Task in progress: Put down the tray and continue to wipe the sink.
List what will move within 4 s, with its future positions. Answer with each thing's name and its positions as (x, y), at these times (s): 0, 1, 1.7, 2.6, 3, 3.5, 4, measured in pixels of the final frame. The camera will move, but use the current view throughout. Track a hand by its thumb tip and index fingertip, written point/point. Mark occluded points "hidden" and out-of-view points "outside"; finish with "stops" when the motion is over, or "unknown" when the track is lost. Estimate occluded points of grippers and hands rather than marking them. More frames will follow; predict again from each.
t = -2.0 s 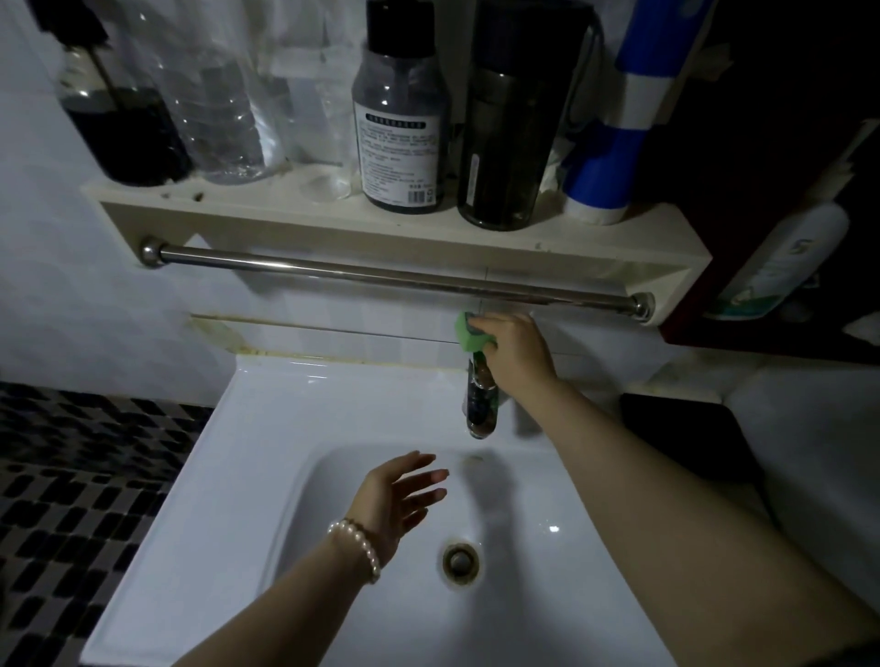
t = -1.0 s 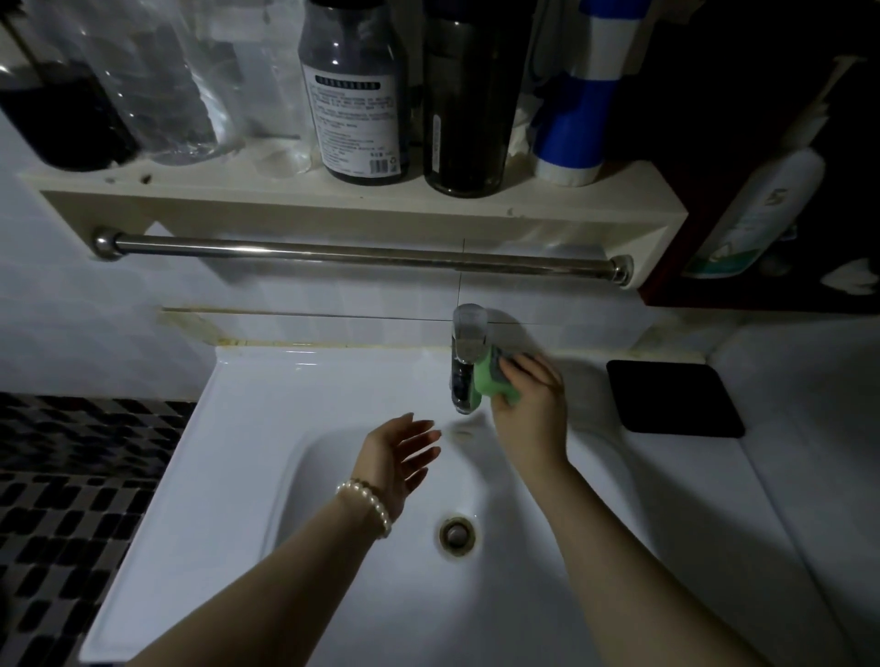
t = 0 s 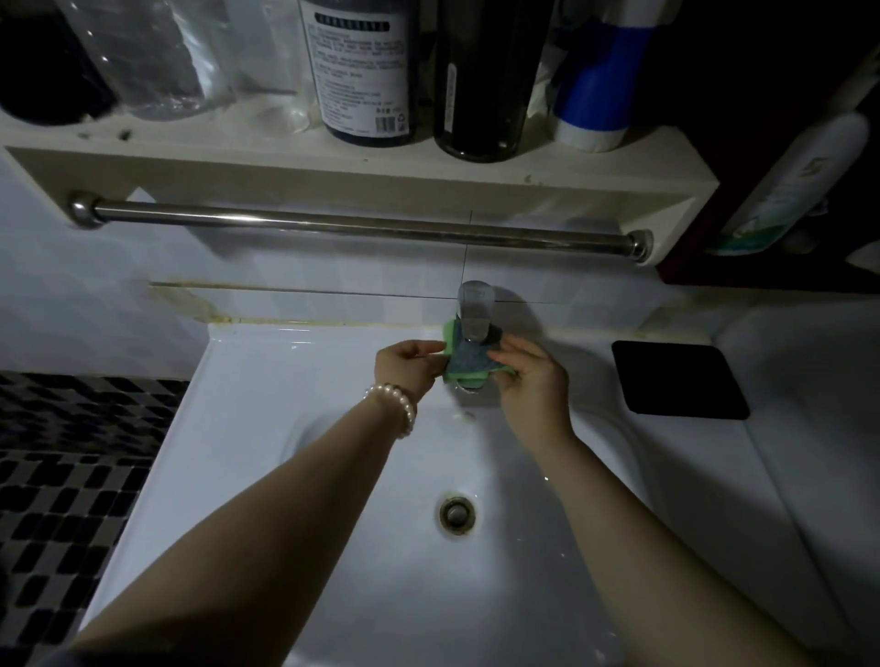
green sponge with dark scouring pad: (473, 353) (474, 336) (480, 422) (527, 349) (491, 352) (458, 389) (419, 331)
left hand: (448, 362)/(443, 351) (449, 359)/(439, 350) (461, 448)/(443, 424) (437, 429)/(442, 420) (418, 409)/(420, 401) (456, 376)/(456, 390) (426, 344)/(405, 331)
right hand: (502, 374)/(493, 349) (511, 347)/(502, 326) (500, 459)/(502, 439) (521, 367)/(532, 333) (492, 346)/(482, 342) (470, 407)/(464, 398) (538, 413)/(524, 409)

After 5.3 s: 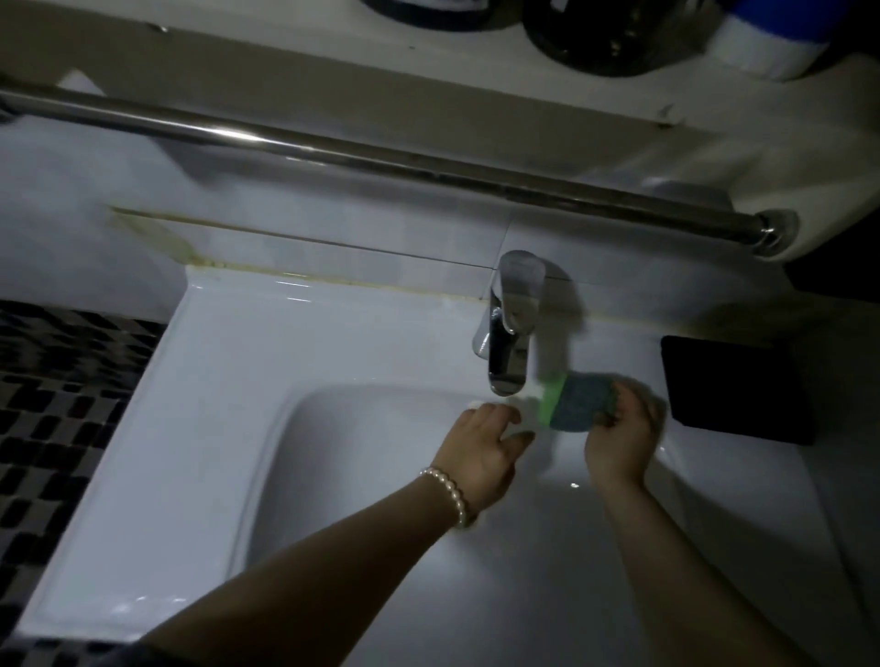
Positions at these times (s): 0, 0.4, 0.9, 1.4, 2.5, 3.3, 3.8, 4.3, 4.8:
green sponge with dark scouring pad: (579, 402) (421, 387) (316, 388) (289, 497) (254, 664) (117, 465) (311, 595) (358, 432) (435, 598)
left hand: (500, 479)/(524, 447) (320, 404)/(339, 387) (204, 403)/(227, 388) (112, 538)/(125, 514) (59, 513)/(81, 488) outside (84, 460)/(107, 442) (123, 465)/(148, 452) (122, 469)/(154, 449)
right hand: (606, 418)/(616, 385) (450, 392)/(450, 355) (288, 413)/(323, 366) (265, 505)/(303, 460) outside/(231, 628) (116, 484)/(89, 456) (304, 594)/(291, 574) (352, 426)/(380, 424) (411, 609)/(419, 600)

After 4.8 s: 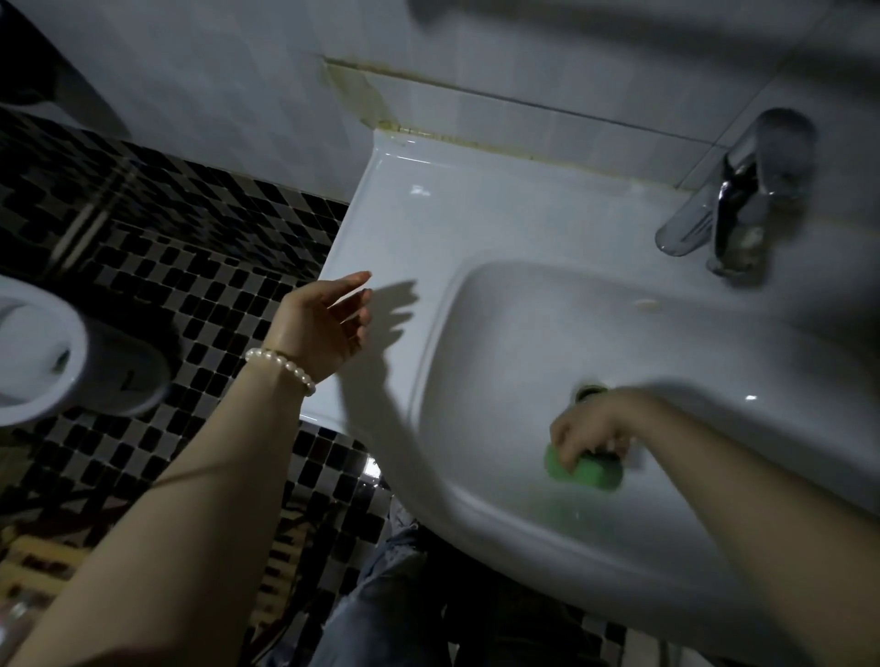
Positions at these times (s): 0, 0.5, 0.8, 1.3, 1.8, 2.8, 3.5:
green sponge with dark scouring pad: (584, 466) (447, 354) (479, 491) (608, 438) (720, 391) (621, 455) (495, 435)
left hand: (357, 289)/(374, 281) (358, 293)/(378, 283) (433, 310)/(454, 303) (536, 336)/(556, 333) (554, 351)/(569, 344) (533, 344)/(548, 335) (503, 339)/(519, 329)
right hand: (561, 469)/(566, 465) (436, 344)/(460, 341) (468, 505)/(474, 459) (818, 463)/(775, 436) (741, 426)/(707, 403) (613, 466)/(614, 430) (504, 447)/(491, 409)

